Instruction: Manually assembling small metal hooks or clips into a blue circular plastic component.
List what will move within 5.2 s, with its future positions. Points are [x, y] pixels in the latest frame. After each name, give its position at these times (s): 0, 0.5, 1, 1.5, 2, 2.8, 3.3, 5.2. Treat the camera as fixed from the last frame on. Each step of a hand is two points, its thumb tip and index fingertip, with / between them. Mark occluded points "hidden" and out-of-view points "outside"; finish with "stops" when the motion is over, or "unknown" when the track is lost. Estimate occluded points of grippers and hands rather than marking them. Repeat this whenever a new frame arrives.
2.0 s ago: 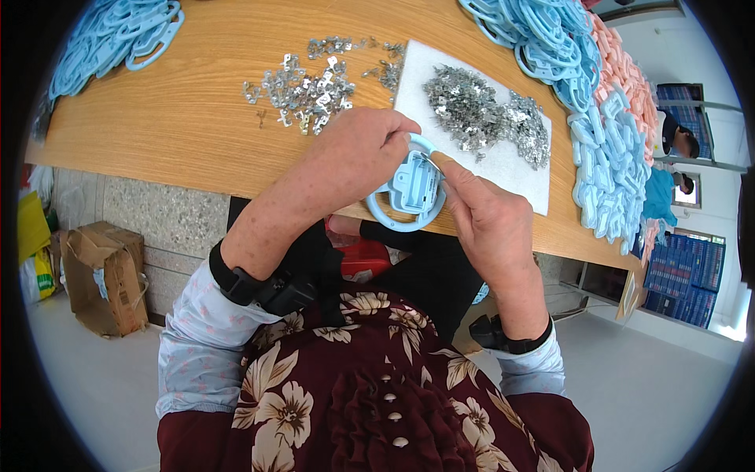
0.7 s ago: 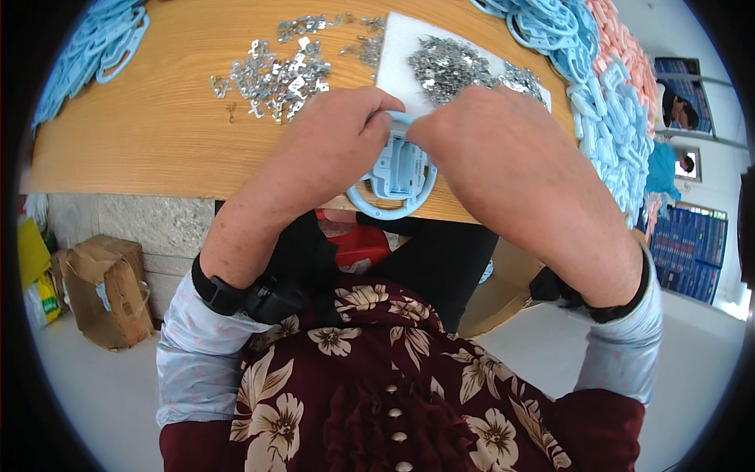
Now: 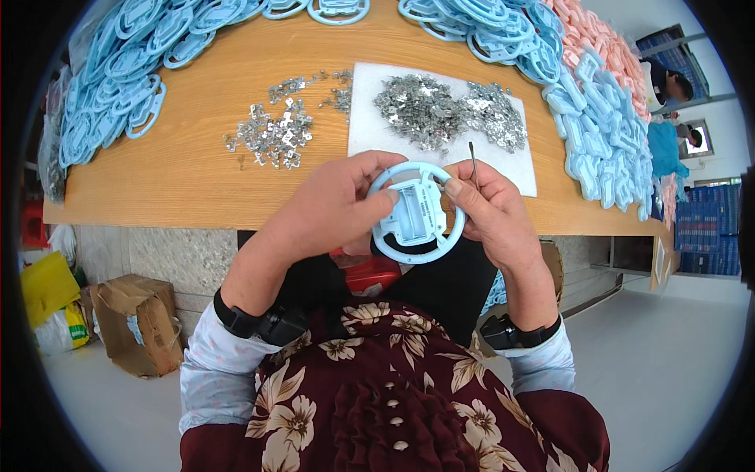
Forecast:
light blue plastic steering-wheel ring: [415, 212] [372, 191] [393, 225] [375, 236] [324, 231] [345, 184] [351, 184] [340, 217]
small flat screwdriver: [473, 159] [441, 188] [454, 203] [451, 237] [315, 136] [416, 164] [375, 166] [422, 166]
left hand: [388, 190]/[402, 174] [379, 164]/[408, 162] [397, 200]/[414, 182] [372, 215]/[381, 188] [322, 204]/[329, 202] [319, 155]/[330, 151] [342, 155]/[337, 152] [343, 198]/[384, 211]
right hand: [454, 177]/[436, 180] [407, 189]/[422, 166] [408, 207]/[426, 178] [413, 235]/[409, 228] [325, 140]/[322, 130] [381, 172]/[383, 164] [385, 173]/[387, 161] [393, 197]/[385, 195]

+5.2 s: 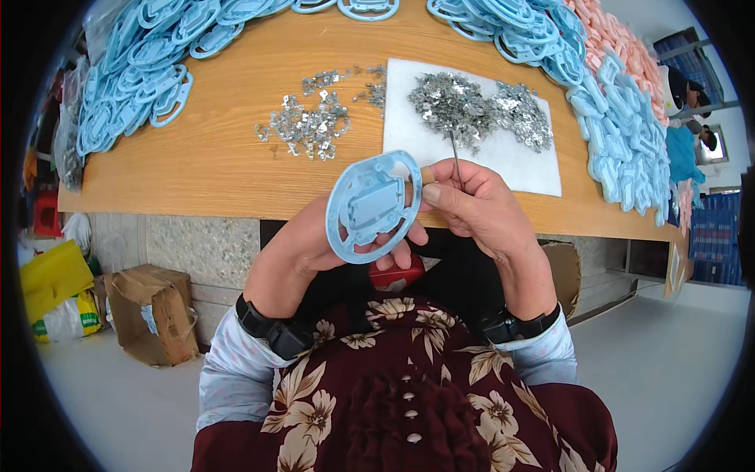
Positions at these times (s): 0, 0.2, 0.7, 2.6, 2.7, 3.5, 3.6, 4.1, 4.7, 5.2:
light blue plastic steering-wheel ring: hidden hidden hidden hidden hidden outside [314, 4] [415, 192] [429, 195] [423, 189]
small flat screwdriver: [455, 159] [464, 156] [414, 178] hidden hidden hidden hidden [504, 163] [494, 164] [485, 150]
small metal clip: hidden hidden hidden hidden hidden hidden hidden [478, 151] [449, 155] [456, 159]
left hand: [380, 187]/[418, 202] [384, 182]/[428, 192] [386, 176]/[422, 168] [260, 65]/[257, 50] [252, 57]/[248, 39] outside outside [397, 160]/[423, 143] [439, 161]/[438, 164] [415, 148]/[431, 150]
right hand: [427, 189]/[419, 187] [459, 180]/[450, 173] [437, 204]/[429, 179] [580, 276]/[579, 274] [580, 269]/[579, 267] [544, 174]/[537, 163] [530, 165]/[529, 153] [482, 156]/[488, 148] [461, 164]/[469, 156] [468, 163]/[466, 164]

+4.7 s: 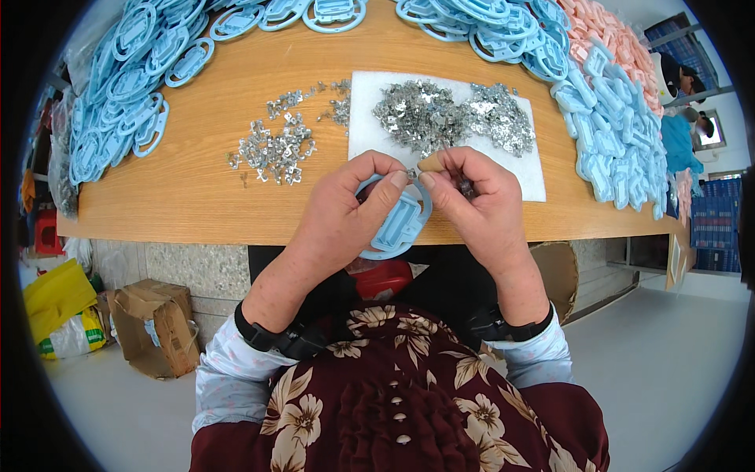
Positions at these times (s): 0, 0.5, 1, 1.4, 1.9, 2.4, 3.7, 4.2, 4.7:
light blue plastic steering-wheel ring: [394, 217] [388, 210] [390, 141] [391, 205] [398, 198] [400, 200] [405, 242] [386, 264] [365, 266]
small flat screwdriver: [461, 181] [453, 164] [451, 173] [460, 208] [463, 194] [449, 187] [488, 190] [434, 198] [423, 221]
small metal clip: [413, 173] [423, 177] [421, 204] [434, 231] hidden hidden hidden hidden hidden
left hand: [402, 181]/[403, 184] [377, 170]/[395, 169] [348, 148]/[349, 115] [394, 184]/[403, 147] [402, 190]/[391, 161] [403, 189]/[394, 162] [391, 223]/[406, 193] [376, 238]/[403, 206] [354, 226]/[386, 210]
right hand: [425, 183]/[435, 173] [434, 181]/[434, 180] [428, 201]/[423, 200] [441, 228]/[438, 223] [437, 192]/[436, 167] [439, 195]/[445, 179] [443, 211]/[420, 212] [395, 236]/[410, 218] [382, 240]/[378, 212]

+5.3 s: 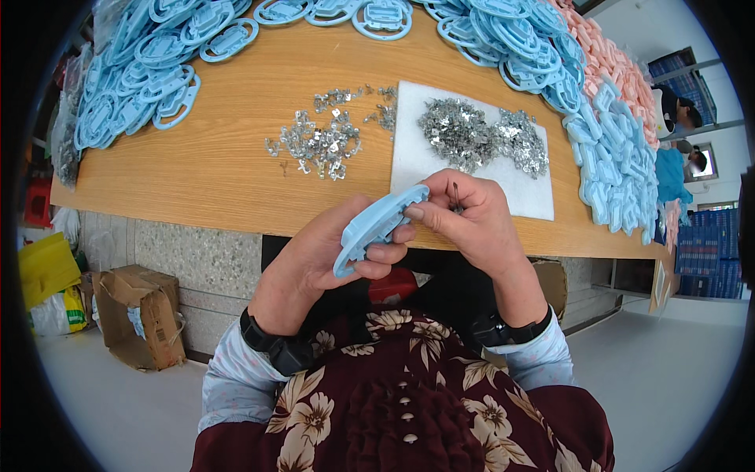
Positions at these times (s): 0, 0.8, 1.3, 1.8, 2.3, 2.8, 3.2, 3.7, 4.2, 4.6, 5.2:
light blue plastic steering-wheel ring: [380, 229] [371, 237] [373, 229] [375, 211] [367, 214] [390, 221] [401, 226] [413, 237] [408, 231] [410, 218] [409, 216]
small flat screwdriver: [455, 198] [396, 136] [418, 160] [469, 176] [421, 168] [528, 174] [529, 167] [473, 177] [473, 180] [478, 192] [420, 203]
small metal clip: hidden [365, 148] [384, 181] [429, 181] [407, 171] stops
small metal clip: hidden hidden hidden hidden hidden [513, 164] [497, 179] [438, 189] [437, 185] [442, 188] hidden
left hand: [378, 196]/[415, 210] [357, 192]/[370, 192] [380, 184]/[375, 187] [356, 177]/[372, 161] [352, 179]/[364, 174] [373, 183]/[389, 175] [391, 186]/[402, 181] [435, 199]/[429, 202] [434, 198]/[426, 202] [407, 176]/[414, 175] [397, 173]/[406, 171]
right hand: [411, 211]/[413, 201] [375, 142]/[385, 141] [402, 183]/[411, 182] [444, 188]/[446, 186] [419, 177]/[426, 177] [518, 172]/[524, 165] [506, 178]/[505, 181] [447, 190]/[443, 191] [449, 190]/[455, 187] [452, 191]/[452, 189] [428, 208]/[432, 196]

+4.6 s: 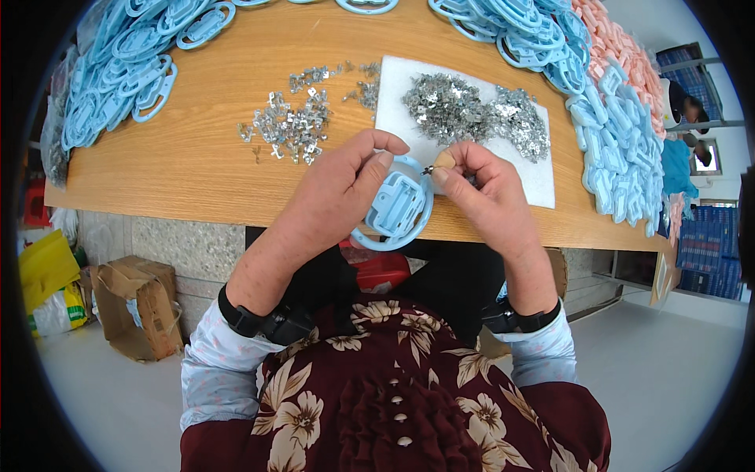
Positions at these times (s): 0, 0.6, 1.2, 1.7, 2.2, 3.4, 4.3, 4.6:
light blue plastic steering-wheel ring: [393, 204] [393, 201] [398, 200] [399, 202] [396, 199] [395, 204] [356, 207] [355, 197]
small flat screwdriver: [468, 176] [403, 187] [423, 184] [418, 184] [466, 168] hidden [415, 141] [434, 141]
left hand: [387, 158]/[397, 157] [378, 154]/[389, 152] [379, 151]/[387, 146] [382, 153]/[390, 152] [378, 154]/[395, 149] [394, 187]/[425, 178] [341, 166]/[357, 157] [336, 157]/[353, 148]
right hand: [438, 174]/[440, 171] [412, 193]/[417, 180] [444, 203]/[426, 175] [448, 200]/[432, 182] [449, 184]/[446, 178] [450, 191]/[449, 167] [408, 149]/[413, 147] [417, 150]/[424, 145]

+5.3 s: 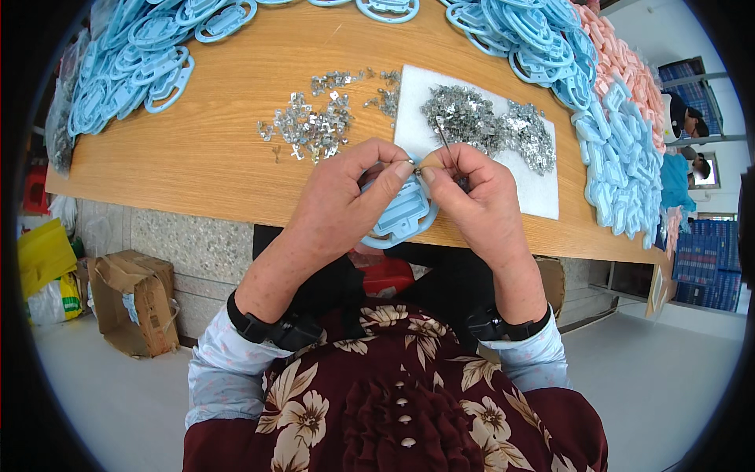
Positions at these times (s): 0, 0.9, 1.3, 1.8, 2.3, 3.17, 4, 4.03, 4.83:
light blue plastic steering-wheel ring: [399, 206] [396, 200] [400, 193] [403, 198] [415, 219] [375, 186] [390, 206] [393, 208] hidden
small flat screwdriver: [451, 159] [439, 169] [460, 165] [475, 169] [492, 174] [420, 189] [510, 184] [515, 184] hidden
left hand: [403, 169]/[401, 171] [384, 166]/[393, 159] [386, 162]/[393, 144] [382, 166]/[397, 143] [401, 188]/[413, 163] [379, 161]/[414, 155] [396, 163]/[447, 185] [402, 166]/[450, 189] [409, 32]/[398, 19]
right hand: [427, 176]/[429, 174] [429, 189]/[440, 185] [428, 172]/[434, 174] [444, 179]/[433, 191] [451, 197]/[437, 202] [427, 194]/[418, 168] [488, 197]/[476, 184] [494, 196]/[478, 184] [562, 306]/[558, 314]

